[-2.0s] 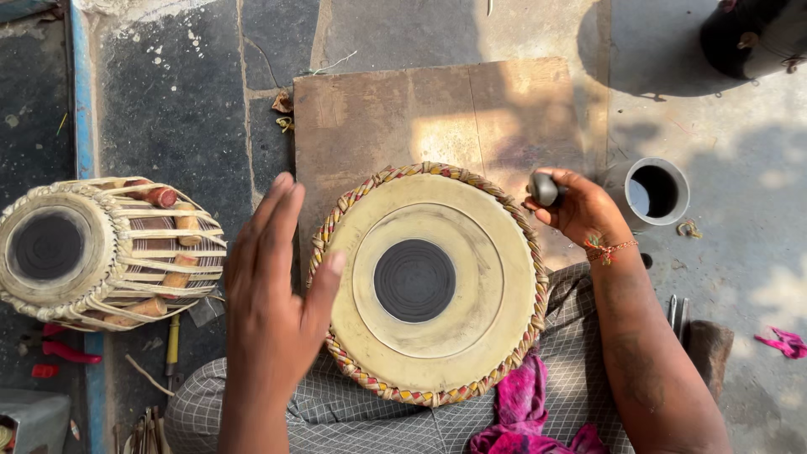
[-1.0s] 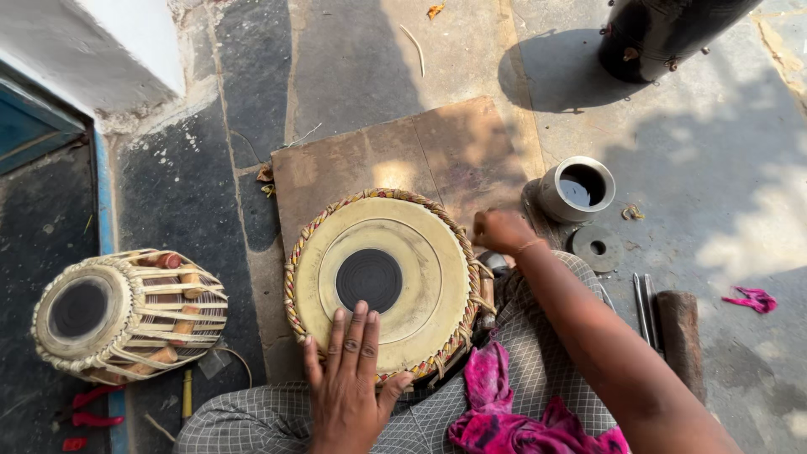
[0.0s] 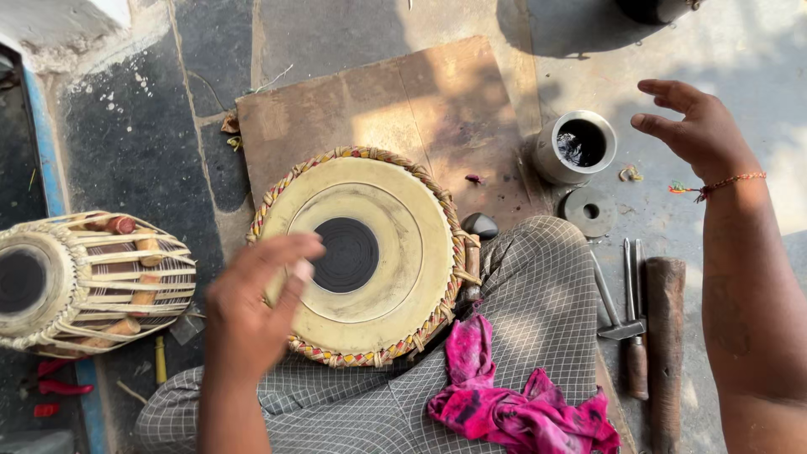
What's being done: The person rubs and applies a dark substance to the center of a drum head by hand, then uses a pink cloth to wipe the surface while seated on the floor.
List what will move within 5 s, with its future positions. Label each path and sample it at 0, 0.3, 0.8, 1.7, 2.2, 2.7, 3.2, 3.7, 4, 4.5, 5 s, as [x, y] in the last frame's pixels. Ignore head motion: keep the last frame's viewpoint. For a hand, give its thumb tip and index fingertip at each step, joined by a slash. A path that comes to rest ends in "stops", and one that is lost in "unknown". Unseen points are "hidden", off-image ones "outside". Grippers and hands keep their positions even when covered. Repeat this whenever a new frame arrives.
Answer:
tabla drum with yellowish head and colorful braided rim: [357, 256] [356, 257] [365, 259] [338, 266] [359, 259] [354, 265] [356, 258] [361, 260] [364, 259] stops
left hand: [304, 266]/[310, 249] [275, 212]/[269, 179] [278, 209]/[271, 184] [264, 207]/[263, 187] [270, 197]/[273, 181] [263, 207]/[270, 191] [262, 203]/[264, 188] [257, 205]/[266, 186] [261, 205]/[269, 187] [260, 211]/[263, 193] [254, 210]/[258, 192]
right hand: [632, 124]/[642, 87] [532, 207]/[533, 155] [388, 373]/[386, 279] [405, 303]/[393, 235] [378, 272]/[371, 195] [391, 298]/[394, 225] [528, 189]/[537, 158] [539, 172]/[562, 138] [438, 324]/[447, 236] [419, 353]/[434, 264] [383, 297]/[389, 214]

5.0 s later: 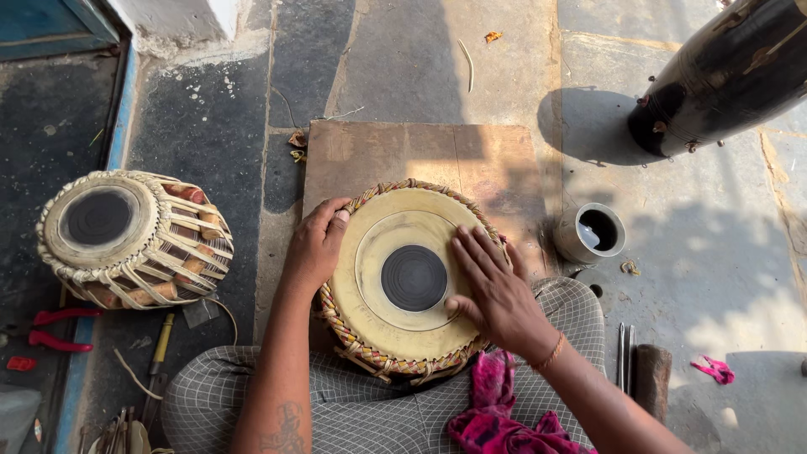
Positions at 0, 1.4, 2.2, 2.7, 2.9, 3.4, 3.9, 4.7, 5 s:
left hand: [345, 211]/[346, 199] [357, 217]/[351, 197] [360, 220]/[352, 202] [355, 217]/[345, 203] [346, 222]/[332, 224] [351, 213]/[349, 202] [341, 216]/[339, 212] [372, 219]/[363, 190] [364, 218]/[356, 195]
right hand: [447, 305]/[461, 241] [574, 257]/[584, 234] [464, 348]/[471, 281] [447, 418]/[455, 333] [474, 323]/[481, 261] [472, 318]/[479, 258] [458, 353]/[476, 279] [588, 225]/[601, 217] [498, 342]/[504, 271]

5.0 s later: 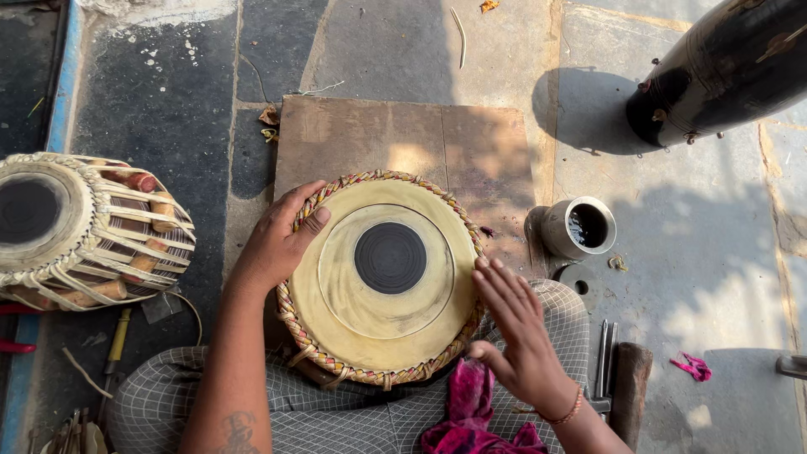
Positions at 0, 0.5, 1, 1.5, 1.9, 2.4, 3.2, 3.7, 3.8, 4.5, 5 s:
tabla drum with yellowish head and colorful braided rim: [381, 277] [387, 274] [390, 274] [388, 276] [390, 272] [385, 274] [351, 262] [380, 275] [385, 273] [386, 276] [384, 262]
left hand: [328, 209]/[321, 181] [328, 207]/[313, 189] [328, 208]/[311, 190] [328, 213]/[310, 194] [327, 217]/[307, 201] [319, 220]/[299, 204] [299, 215]/[295, 192] [330, 215]/[299, 189] [332, 207]/[303, 166] [336, 211]/[322, 178] [325, 201]/[309, 171]
right hand: [469, 347]/[479, 270] [420, 389]/[439, 304] [412, 376]/[429, 289] [391, 445]/[404, 345] [410, 415]/[425, 325] [410, 356]/[435, 277] [550, 224]/[571, 243] [547, 278]/[549, 228] [498, 323]/[502, 250] [417, 326]/[435, 246] [376, 397]/[392, 305]

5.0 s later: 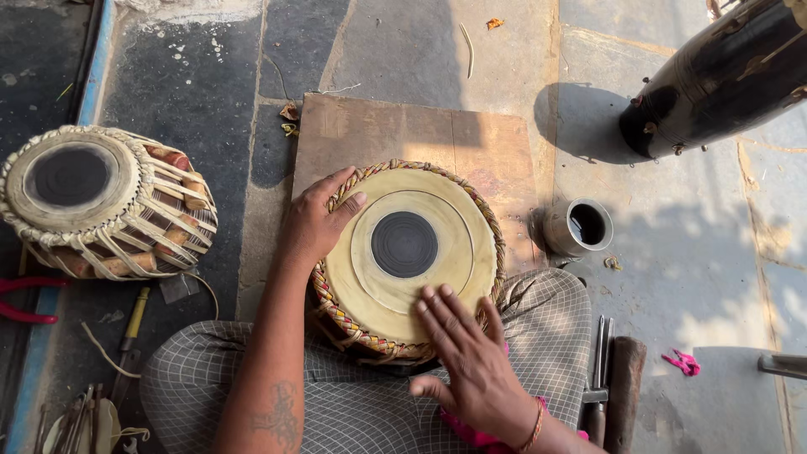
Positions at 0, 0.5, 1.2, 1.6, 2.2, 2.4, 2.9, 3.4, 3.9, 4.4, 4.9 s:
tabla drum with yellowish head and colorful braided rim: [407, 260] [408, 269] [404, 259] [418, 259] [418, 259] [418, 259] [418, 259] [418, 259] [419, 268] [415, 271] [414, 275]
large pink cloth: [467, 429] [467, 429] [467, 429] [526, 422] [591, 372] [554, 369] [553, 361] [575, 383] [575, 273] [464, 166] [514, 317]
left hand: [365, 195]/[349, 169] [364, 208]/[349, 181] [369, 200]/[349, 174] [508, 310]/[504, 271] [546, 348]/[542, 335] [559, 363]/[526, 375] [517, 363]/[496, 380] [495, 334]/[489, 326] [374, 188]/[371, 171] [367, 189]/[370, 174] [364, 192]/[367, 177]
right hand: [413, 372]/[428, 288] [400, 400]/[411, 319] [569, 370]/[567, 349] [587, 438]/[587, 424] [685, 395]/[667, 373] [610, 354]/[634, 308] [645, 312]/[641, 301] [686, 425]/[678, 406] [566, 247]/[558, 192] [443, 211]/[405, 195] [533, 335]/[501, 321]

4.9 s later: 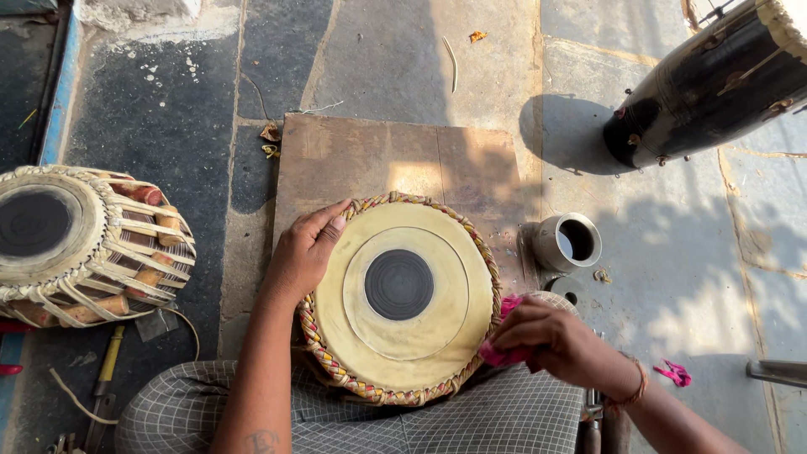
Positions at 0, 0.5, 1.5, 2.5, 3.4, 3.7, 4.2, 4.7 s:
large pink cloth: [504, 337] [474, 225] [504, 257] [518, 346] [503, 322] [450, 253] [514, 324] [416, 258]
left hand: [342, 218]/[345, 201] [342, 216]/[344, 199] [341, 219]/[347, 203] [355, 220]/[354, 209] [335, 216]/[337, 208] [330, 219]/[315, 206] [348, 235]/[342, 204] [340, 241]/[333, 207]
right hand: [524, 358]/[491, 347] [475, 261]/[451, 242] [474, 317]/[438, 294] [481, 401]/[452, 380] [461, 359]/[444, 333] [461, 258]/[449, 237] [481, 363]/[454, 334] [438, 269]/[416, 246]

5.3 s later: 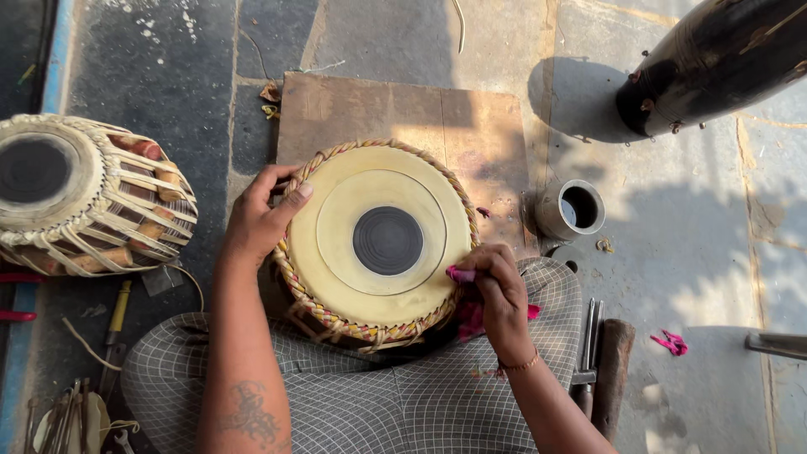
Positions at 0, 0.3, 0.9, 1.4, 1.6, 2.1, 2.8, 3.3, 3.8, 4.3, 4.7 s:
tabla drum with yellowish head and colorful braided rim: [376, 242] [369, 256] [370, 247] [377, 257] [375, 260] [374, 246] [374, 260] [373, 258] stops
large pink cloth: [477, 315] [481, 291] [440, 200] [481, 278] [455, 246] [470, 298] [433, 226] [470, 307] [453, 313] [424, 301] [394, 310]
left hand: [308, 186]/[300, 175] [302, 186]/[292, 166] [320, 199]/[318, 162] [319, 202]/[313, 169] [324, 197]/[314, 163] [316, 190]/[300, 174] [327, 199]/[301, 195] [323, 192]/[296, 195] [320, 190]/[296, 193] [306, 181]/[293, 189] [300, 180]/[300, 175]
right hand: [478, 277]/[463, 271] [459, 238]/[470, 223] [436, 224]/[415, 200] [475, 250]/[466, 228] [459, 254]/[454, 232] [475, 254]/[470, 233] [440, 231]/[433, 210] [455, 271]/[455, 243] [344, 311]/[333, 291] [413, 303]/[413, 289] [320, 254]/[312, 246]

